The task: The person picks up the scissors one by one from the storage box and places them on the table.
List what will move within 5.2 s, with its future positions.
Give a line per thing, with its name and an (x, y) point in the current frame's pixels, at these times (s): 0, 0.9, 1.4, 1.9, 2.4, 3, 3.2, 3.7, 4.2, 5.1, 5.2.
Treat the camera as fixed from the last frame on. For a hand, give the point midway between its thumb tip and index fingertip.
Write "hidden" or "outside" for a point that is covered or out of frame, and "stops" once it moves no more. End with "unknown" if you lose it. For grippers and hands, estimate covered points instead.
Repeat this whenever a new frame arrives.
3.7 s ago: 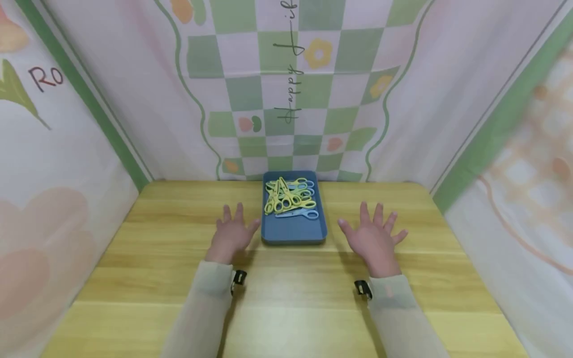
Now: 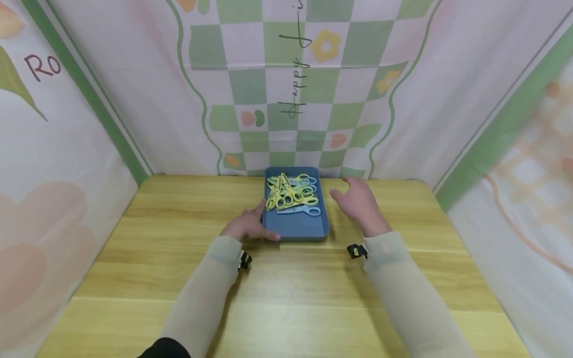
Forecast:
yellow scissors: (289, 189) (289, 189) (289, 189) (289, 189) (288, 189) (289, 189) (289, 191) (292, 189) (300, 183) (320, 183) (322, 183)
right hand: (350, 183) (324, 179) (315, 191) (319, 196) (319, 196) (317, 195) (319, 193) (321, 190) (328, 186) (347, 190) (350, 192)

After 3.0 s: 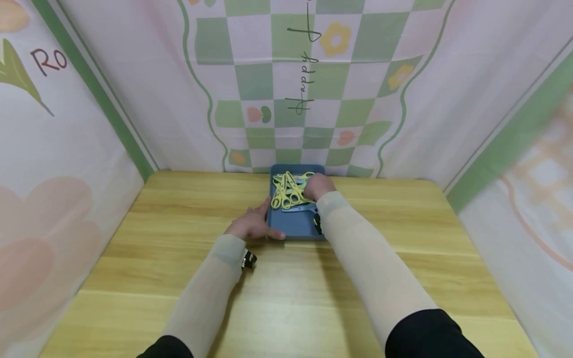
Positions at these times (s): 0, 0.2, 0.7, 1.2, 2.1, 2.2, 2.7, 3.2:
yellow scissors: (295, 187) (295, 189) (298, 187) (306, 181) (327, 182) (329, 182) (339, 182) (353, 185)
right hand: (324, 193) (325, 191) (328, 189) (335, 185) (354, 190) (357, 191) (366, 191) (379, 194)

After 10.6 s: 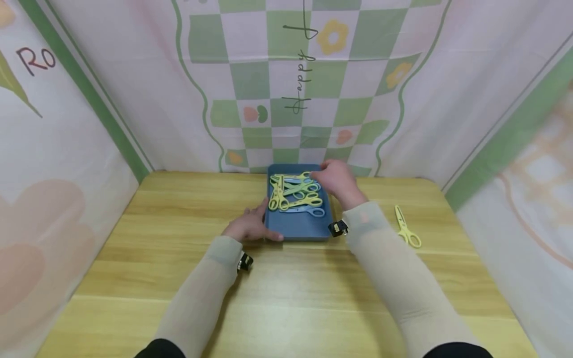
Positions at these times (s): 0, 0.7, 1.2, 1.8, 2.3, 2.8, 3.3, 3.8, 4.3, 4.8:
yellow scissors: (279, 194) (279, 194) (279, 194) (279, 194) (280, 195) (279, 197) (282, 198) (284, 195) (285, 195) (293, 194)
right hand: (328, 171) (310, 186) (305, 192) (303, 199) (303, 200) (306, 199) (307, 199) (307, 198) (311, 197) (322, 198)

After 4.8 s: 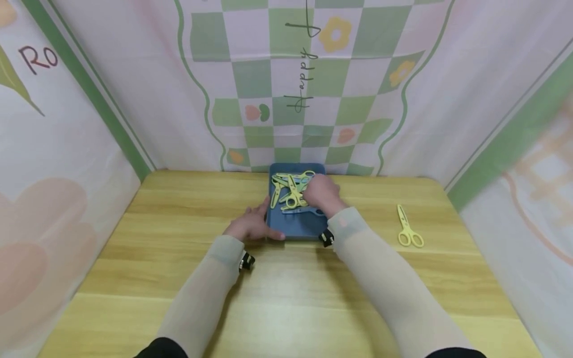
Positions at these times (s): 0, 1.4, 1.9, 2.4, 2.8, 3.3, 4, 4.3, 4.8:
yellow scissors: (295, 193) (320, 192) (341, 195) (362, 201) (372, 207) (377, 218) (380, 222) stops
right hand: (324, 197) (345, 196) (365, 201) (386, 207) (397, 216) (402, 228) (404, 233) stops

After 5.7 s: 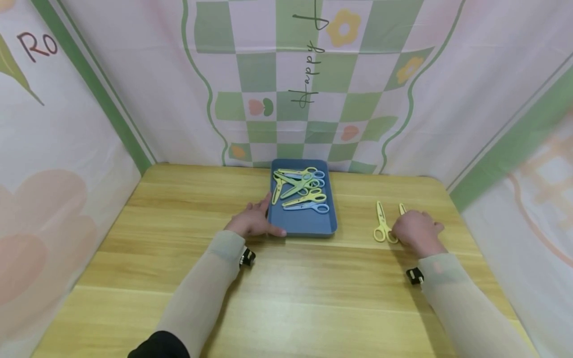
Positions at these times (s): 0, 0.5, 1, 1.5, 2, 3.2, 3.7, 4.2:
right hand: (410, 235) (414, 228) (393, 198) (361, 177) (338, 167) (322, 167) (319, 172) (324, 174)

